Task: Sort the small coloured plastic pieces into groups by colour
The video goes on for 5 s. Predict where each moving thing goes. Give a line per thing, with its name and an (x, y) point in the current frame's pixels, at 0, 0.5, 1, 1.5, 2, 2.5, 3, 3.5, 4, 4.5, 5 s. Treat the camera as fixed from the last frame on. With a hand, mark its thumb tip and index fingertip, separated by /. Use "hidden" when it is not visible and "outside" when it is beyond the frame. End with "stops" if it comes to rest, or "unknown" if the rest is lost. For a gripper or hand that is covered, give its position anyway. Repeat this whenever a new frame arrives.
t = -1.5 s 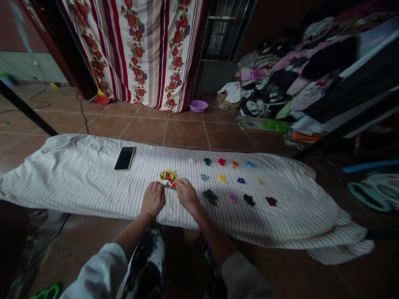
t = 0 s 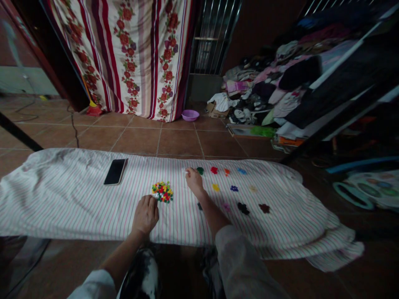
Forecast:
small white plastic piece: hidden hidden hidden hidden hidden (156, 193) (167, 184) (187, 172) stops
right hand: (188, 174)/(185, 171) (191, 171)/(187, 170) (191, 172)/(187, 168) (188, 175)/(183, 171) (162, 196)/(160, 197) (158, 196)/(157, 196) (170, 187)/(167, 186) (189, 176)/(185, 172) stops

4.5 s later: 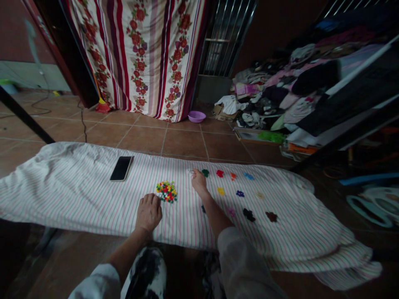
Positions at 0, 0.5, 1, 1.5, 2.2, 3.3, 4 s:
small white plastic piece: hidden hidden hidden hidden (163, 197) (183, 180) (191, 173)
right hand: (196, 176)/(192, 171) (195, 177)/(191, 171) (177, 189)/(173, 186) (167, 197)/(165, 194) (165, 199)/(164, 199) (185, 182)/(182, 179) (195, 176)/(190, 171)

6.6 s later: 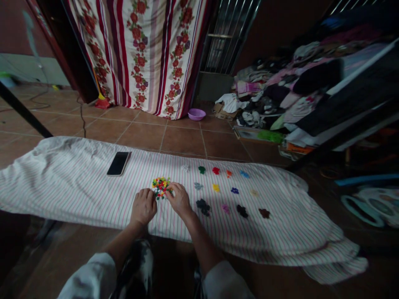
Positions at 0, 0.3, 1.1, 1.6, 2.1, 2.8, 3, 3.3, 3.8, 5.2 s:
small green plastic piece: (167, 189) (180, 181) (204, 171) (204, 170) (202, 169) hidden hidden hidden hidden hidden
right hand: (168, 192)/(166, 190) (181, 184)/(179, 180) (206, 174)/(203, 169) (206, 174)/(204, 166) (206, 174)/(202, 167) (174, 191)/(170, 191) (174, 193)/(169, 192) (173, 193)/(169, 192) (174, 192)/(172, 191) (195, 176)/(190, 173)

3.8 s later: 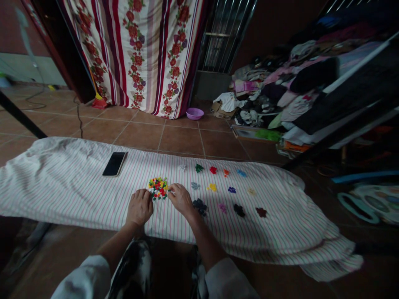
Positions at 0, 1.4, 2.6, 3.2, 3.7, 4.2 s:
small beige plastic piece: hidden hidden (164, 188) (167, 187) (222, 181) hidden
right hand: (171, 192)/(168, 191) (192, 175)/(187, 173) (166, 192)/(164, 191) (170, 190)/(166, 189) (224, 186)/(220, 182) unknown

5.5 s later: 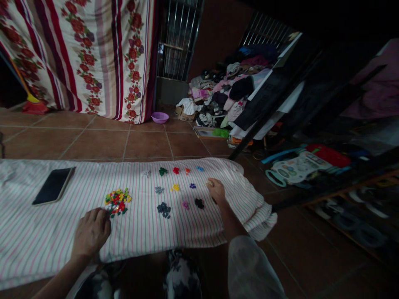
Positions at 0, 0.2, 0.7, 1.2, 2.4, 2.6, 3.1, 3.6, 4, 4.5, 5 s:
small yellow plastic piece: hidden hidden hidden hidden (128, 200) (128, 200) (163, 183) (175, 184) (176, 185) (176, 185) hidden
right hand: (209, 184)/(207, 181) (216, 187)/(213, 183) (215, 188)/(211, 184) (191, 181)/(187, 178) (129, 202)/(127, 201) (130, 203)/(127, 202) (166, 186)/(160, 185) (180, 185)/(173, 184) (175, 187)/(173, 183) stops

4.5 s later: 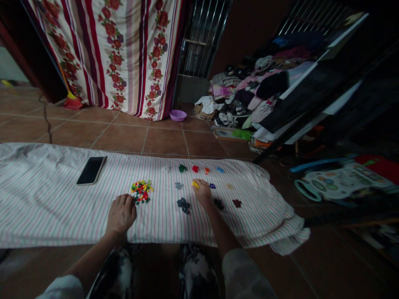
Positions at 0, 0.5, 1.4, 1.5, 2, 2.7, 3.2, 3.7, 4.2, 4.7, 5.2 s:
small yellow plastic piece: hidden hidden (152, 190) (152, 190) (157, 187) (198, 182) (198, 183) (198, 183) hidden hidden hidden
right hand: (195, 186)/(192, 182) (195, 184)/(194, 180) (153, 191)/(154, 189) (153, 190)/(154, 190) (159, 190)/(157, 189) (200, 183)/(197, 181) (202, 184)/(197, 181) (202, 186)/(197, 181) (192, 182)/(187, 177) (154, 189)/(152, 185) (152, 190)/(151, 188)

